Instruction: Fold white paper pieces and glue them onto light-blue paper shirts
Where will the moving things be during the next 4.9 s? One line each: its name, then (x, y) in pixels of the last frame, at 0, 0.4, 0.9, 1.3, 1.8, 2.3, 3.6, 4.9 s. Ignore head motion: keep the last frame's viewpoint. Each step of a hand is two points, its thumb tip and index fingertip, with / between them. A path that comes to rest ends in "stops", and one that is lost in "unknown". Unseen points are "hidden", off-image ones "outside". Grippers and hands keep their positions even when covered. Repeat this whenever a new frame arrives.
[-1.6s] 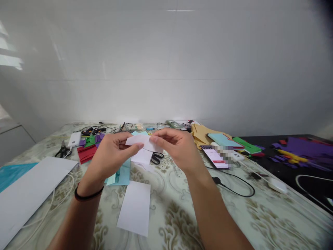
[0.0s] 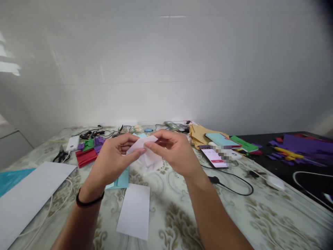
folded white paper piece: (146, 151) (144, 156) (142, 161) (144, 159) (144, 154) (147, 160) (134, 155) (135, 152)
left hand: (147, 149)/(145, 146) (139, 142)/(144, 148) (135, 142)/(139, 155) (143, 146)/(146, 151) (137, 143)/(139, 150) (140, 145)/(140, 149) (138, 149)/(138, 133) (140, 148)/(135, 138)
right hand: (144, 144)/(146, 145) (148, 147)/(146, 147) (143, 153)/(136, 151) (143, 149)/(143, 144) (141, 152)/(141, 148) (142, 149)/(144, 153) (147, 153)/(146, 156) (144, 144)/(149, 153)

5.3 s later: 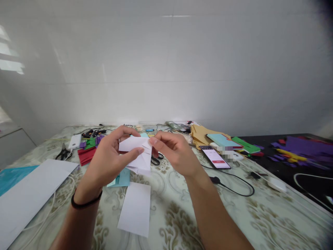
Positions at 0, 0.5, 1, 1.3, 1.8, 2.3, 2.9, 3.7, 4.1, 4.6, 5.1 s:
folded white paper piece: (138, 151) (138, 150) (138, 153) (138, 154) (137, 153) (138, 150) (140, 142) (145, 152) (144, 151) (143, 153) (144, 156)
left hand: (143, 148)/(139, 138) (143, 147)/(137, 136) (140, 139)/(139, 140) (138, 139)/(137, 142) (141, 142)/(139, 141) (130, 130)/(139, 137) (143, 143)/(138, 131) (144, 145)/(144, 143) (141, 144)/(143, 144) (144, 146)/(144, 151) (145, 147)/(146, 152)
right hand: (148, 140)/(155, 154) (143, 146)/(156, 159) (147, 140)/(154, 152) (143, 143)/(149, 149) (145, 144)/(154, 153) (146, 139)/(150, 144) (147, 136)/(151, 139) (153, 142)/(148, 146) (146, 144)/(148, 141) (144, 145)/(145, 139) (144, 146)/(148, 153)

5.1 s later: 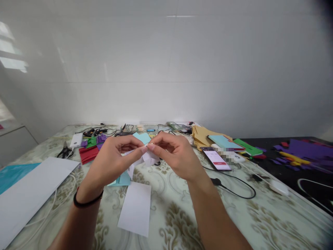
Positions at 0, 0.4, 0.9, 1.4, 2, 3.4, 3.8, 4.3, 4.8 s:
folded white paper piece: (145, 156) (145, 156) (142, 151) (143, 155) (135, 138) (140, 146) (142, 148) (145, 149) (146, 147)
left hand: (146, 147)/(147, 152) (145, 147)/(146, 154) (144, 142)/(140, 148) (147, 146)/(142, 156) (136, 133)/(135, 140) (134, 139)/(138, 130) (134, 140)/(141, 139) (138, 141)/(146, 141) (143, 144)/(144, 145)
right hand: (146, 145)/(150, 153) (148, 144)/(150, 152) (146, 146)/(152, 148) (150, 140)/(152, 152) (150, 147)/(146, 132) (152, 157)/(144, 144) (156, 158)/(142, 142) (154, 148)/(146, 144) (151, 141)/(148, 142)

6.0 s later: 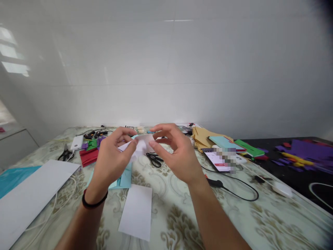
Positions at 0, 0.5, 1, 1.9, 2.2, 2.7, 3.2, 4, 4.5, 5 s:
folded white paper piece: (142, 144) (141, 144) (140, 145) (144, 138) (144, 138) (143, 142) (145, 144) (143, 147) stops
left hand: (137, 141)/(136, 136) (139, 140)/(137, 135) (140, 141)/(137, 132) (145, 141)/(142, 135) (145, 140)/(142, 134) (137, 135)/(142, 138) (133, 144)/(139, 138) (142, 142)/(140, 135) (138, 139)/(138, 140) (133, 137)/(134, 140)
right hand: (152, 141)/(152, 133) (144, 152)/(142, 146) (149, 148)/(144, 152) (148, 140)/(155, 124) (146, 139)/(150, 146) (149, 138)/(147, 137) (157, 141)/(151, 136) (149, 140)/(152, 134) (149, 139)/(150, 141) (151, 139)/(152, 141)

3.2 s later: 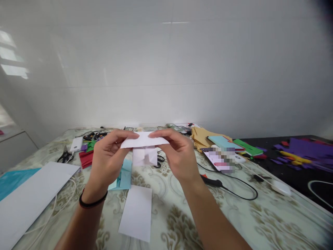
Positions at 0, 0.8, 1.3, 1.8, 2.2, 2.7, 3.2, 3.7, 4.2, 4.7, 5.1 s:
folded white paper piece: (145, 145) (143, 148) (142, 147) (142, 147) (142, 149) (142, 148) (136, 157) (142, 153) (144, 150) (148, 147) (144, 155)
left hand: (132, 145)/(138, 139) (142, 143)/(139, 137) (137, 140)/(138, 141) (132, 138)/(134, 141) (139, 144)/(140, 147) (139, 143)/(142, 145) (145, 150)/(148, 154) (139, 147)/(140, 152) (144, 145)/(144, 144) (145, 152)/(146, 132) (141, 147)/(141, 143)
right hand: (157, 142)/(150, 138) (149, 141)/(151, 135) (149, 141)/(149, 142) (150, 140)/(152, 142) (149, 142)/(150, 144) (149, 141)/(150, 143) (150, 149)/(153, 152) (156, 147)/(159, 148) (151, 141)/(152, 145) (155, 137)/(158, 141) (147, 147)/(150, 150)

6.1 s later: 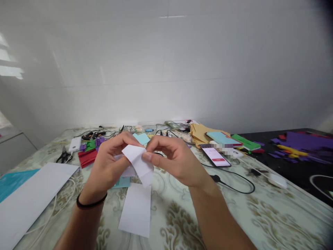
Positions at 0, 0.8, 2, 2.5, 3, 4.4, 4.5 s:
folded white paper piece: (137, 161) (143, 158) (149, 152) (142, 153) (140, 155) (141, 159) (142, 160)
left hand: (141, 150)/(141, 152) (143, 144)/(142, 149) (126, 139)/(125, 144) (143, 146)/(142, 152) (136, 144)/(139, 150) (141, 148)/(143, 156) (143, 149)/(143, 158)
right hand: (142, 155)/(148, 161) (143, 145)/(145, 150) (150, 141)/(153, 144) (144, 143)/(146, 140) (150, 144)/(144, 146) (146, 146)/(147, 154) (146, 145)/(148, 153)

